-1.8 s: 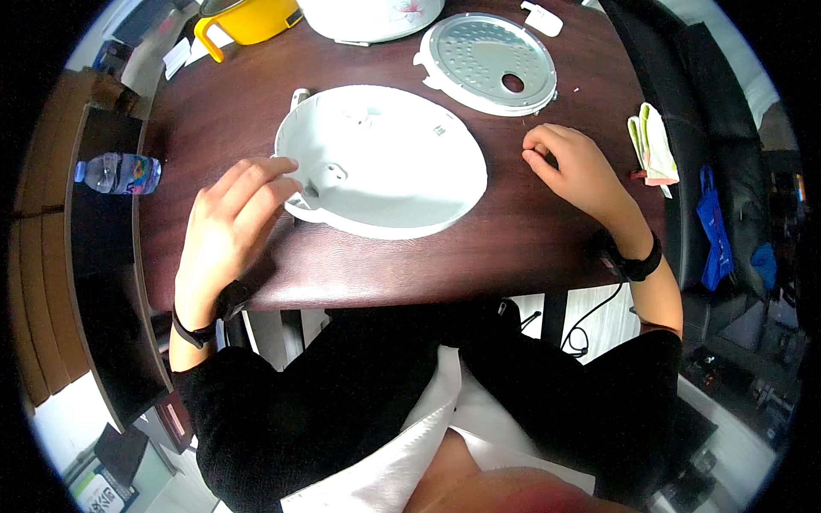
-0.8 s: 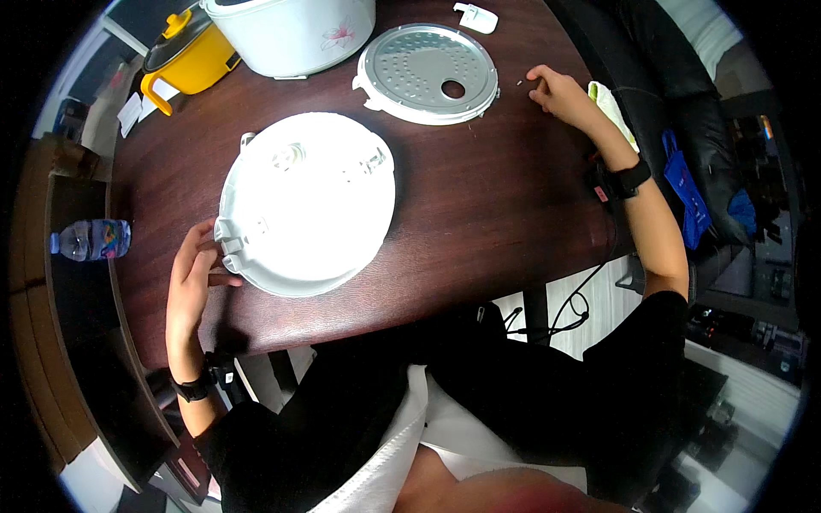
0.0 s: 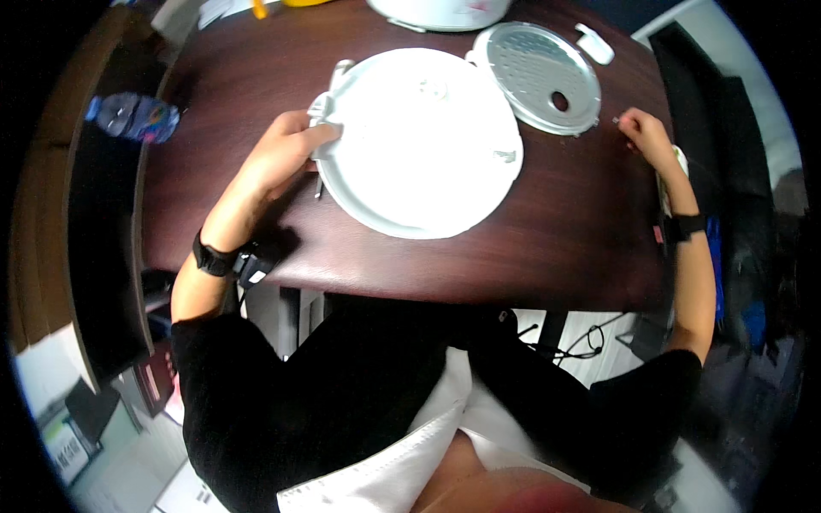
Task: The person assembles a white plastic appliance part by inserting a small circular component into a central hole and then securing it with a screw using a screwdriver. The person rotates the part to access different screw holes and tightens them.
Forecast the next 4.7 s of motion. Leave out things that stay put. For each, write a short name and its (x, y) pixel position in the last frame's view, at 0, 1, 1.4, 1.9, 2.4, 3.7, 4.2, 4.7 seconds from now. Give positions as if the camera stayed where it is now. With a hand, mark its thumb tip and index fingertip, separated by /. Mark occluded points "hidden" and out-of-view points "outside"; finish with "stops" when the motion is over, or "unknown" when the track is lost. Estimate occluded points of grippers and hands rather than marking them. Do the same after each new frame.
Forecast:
white plastic rice cooker lid: (418, 142) (444, 128) (448, 129) (451, 125) (452, 125) (440, 112) (452, 96) (447, 95)
small silver screw: (616, 121) (510, 94) (414, 88) (397, 86) (387, 96) hidden hidden hidden
left hand: (335, 131)/(337, 136) (389, 92)/(380, 84) (404, 89)/(400, 69) (405, 80)/(399, 61) (409, 81)/(400, 59) (398, 63)/(406, 49) (417, 39)/(421, 15) (413, 40)/(421, 14)
right hand: (620, 123)/(622, 122) (604, 97)/(611, 101) (436, 96)/(445, 94) (423, 87)/(442, 88) (422, 90)/(433, 83) (463, 150)/(466, 136) (472, 175)/(485, 169) (457, 127)/(463, 127)

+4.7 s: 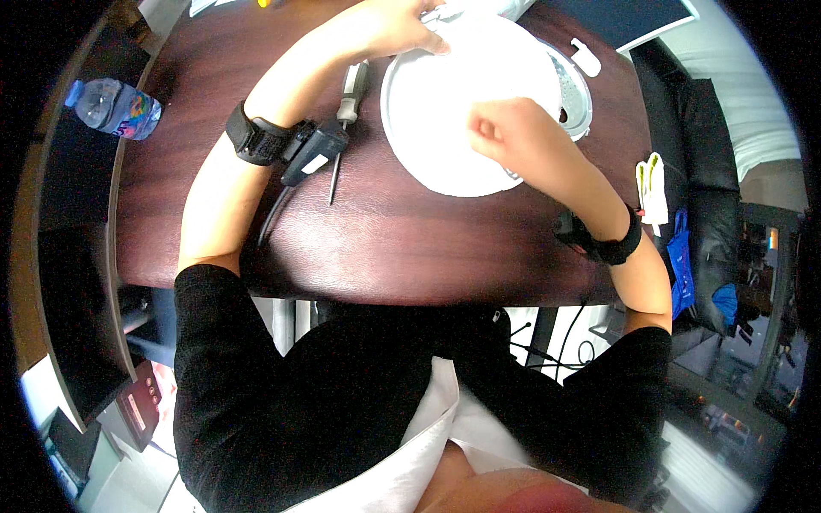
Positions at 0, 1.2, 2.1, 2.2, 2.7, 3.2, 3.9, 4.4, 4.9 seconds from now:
left hand: (445, 44)/(449, 19) (448, 26)/(451, 4) (437, 31)/(432, 4) (437, 30)/(431, 5) (435, 32)/(428, 4) stops
right hand: (476, 135)/(480, 136) (465, 50)/(468, 54) (460, 56)/(465, 48) (460, 55)/(465, 47) (459, 58)/(464, 49) (458, 60)/(465, 54) (450, 53)/(462, 47) (462, 59)/(470, 49) (453, 57)/(463, 52)

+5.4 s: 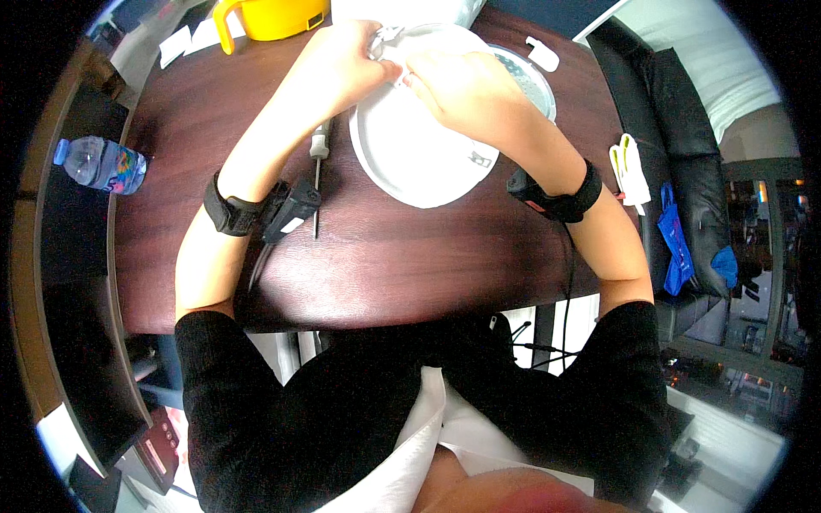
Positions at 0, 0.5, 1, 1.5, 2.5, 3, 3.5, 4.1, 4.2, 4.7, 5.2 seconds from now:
small silver screw: hidden hidden hidden hidden (536, 141) (514, 115) (396, 91) (396, 93) (401, 90) (395, 94) (395, 94)
right hand: (410, 81)/(417, 75) (411, 75)/(417, 96) (413, 87)/(421, 81) (405, 74)/(406, 102) (541, 140)/(548, 142) (519, 115)/(522, 113) (407, 93)/(412, 85) (404, 92)/(416, 82) (407, 93)/(418, 82) (405, 98)/(411, 86) (405, 101)/(409, 88)

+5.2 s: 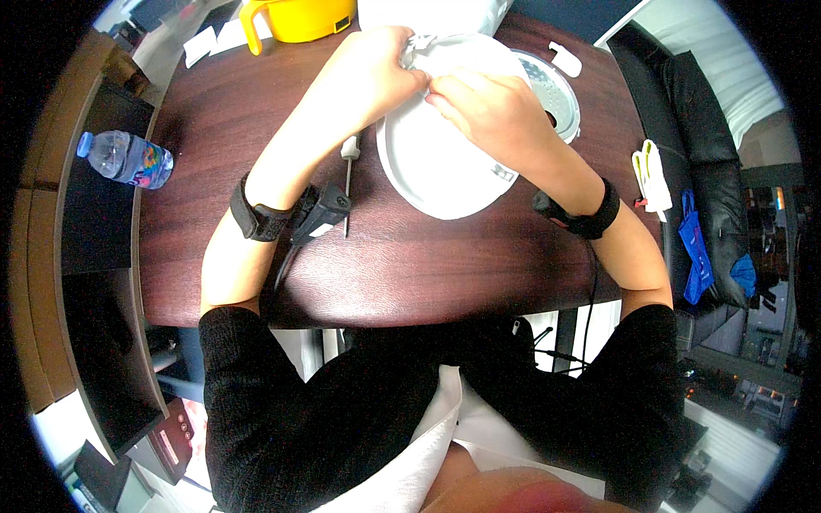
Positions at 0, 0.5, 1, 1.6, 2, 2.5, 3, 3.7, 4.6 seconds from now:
right hand: (437, 105)/(441, 92) (432, 101)/(445, 95) (436, 104)/(448, 100) (442, 102)/(453, 105) (438, 102)/(448, 104) (448, 106)/(451, 94) (432, 106)/(443, 95) (438, 107)/(439, 97) (433, 98)/(426, 82)

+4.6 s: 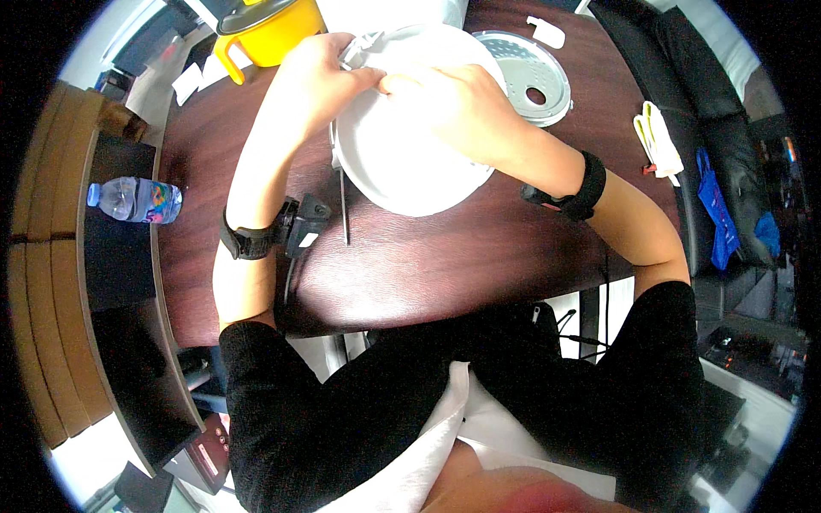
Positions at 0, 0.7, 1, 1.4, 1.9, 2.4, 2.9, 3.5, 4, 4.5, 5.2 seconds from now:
white plastic rice cooker lid: (417, 121) (416, 123) (422, 89) (459, 59) (571, 132) (550, 136) (522, 60) (506, 53) (492, 86) (458, 102) (433, 98)
left hand: (376, 72)/(359, 52) (369, 72)/(361, 55) (367, 47)/(351, 20) (376, 45)/(362, 4) (469, 135)/(505, 69) (415, 77)/(422, 32) (438, 151)/(413, 99) (415, 88)/(416, 88) (335, 52)/(406, 61) (338, 67)/(401, 70) (364, 76)/(399, 54)
right hand: (402, 98)/(392, 84) (429, 86)/(446, 77) (522, 88)/(538, 70) (523, 111)/(519, 90) (623, 96)/(647, 79) (642, 115)/(676, 86) (645, 69)/(641, 53) (598, 52)/(580, 44) (567, 50)/(548, 47) (470, 22)/(445, 5) (577, 99)/(581, 100)

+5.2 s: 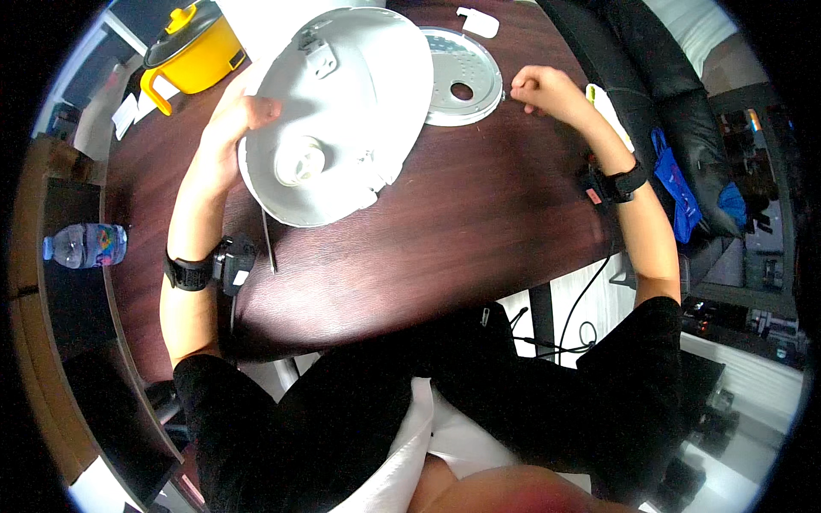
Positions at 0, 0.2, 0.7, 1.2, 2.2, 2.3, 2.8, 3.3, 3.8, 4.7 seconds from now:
small silver screw: (504, 95) (504, 95) (501, 102) (507, 98) (507, 94) (507, 94) (507, 93) (512, 97) (332, 70) (326, 72)
left hand: (260, 107)/(300, 73) (256, 108)/(293, 72) (270, 104)/(307, 65) (271, 99)/(307, 62) (282, 95)/(317, 60) (282, 95)/(318, 60) (278, 101)/(311, 68) (279, 97)/(314, 58) (281, 101)/(319, 53) (292, 119)/(316, 54)
right hand: (512, 90)/(516, 91) (506, 97)/(513, 99) (504, 97)/(516, 99) (516, 91)/(524, 91) (512, 97)/(525, 99) (511, 97)/(525, 99) (510, 93)/(524, 92) (516, 93)/(522, 90) (339, 77)/(343, 76) (335, 80)/(342, 70)

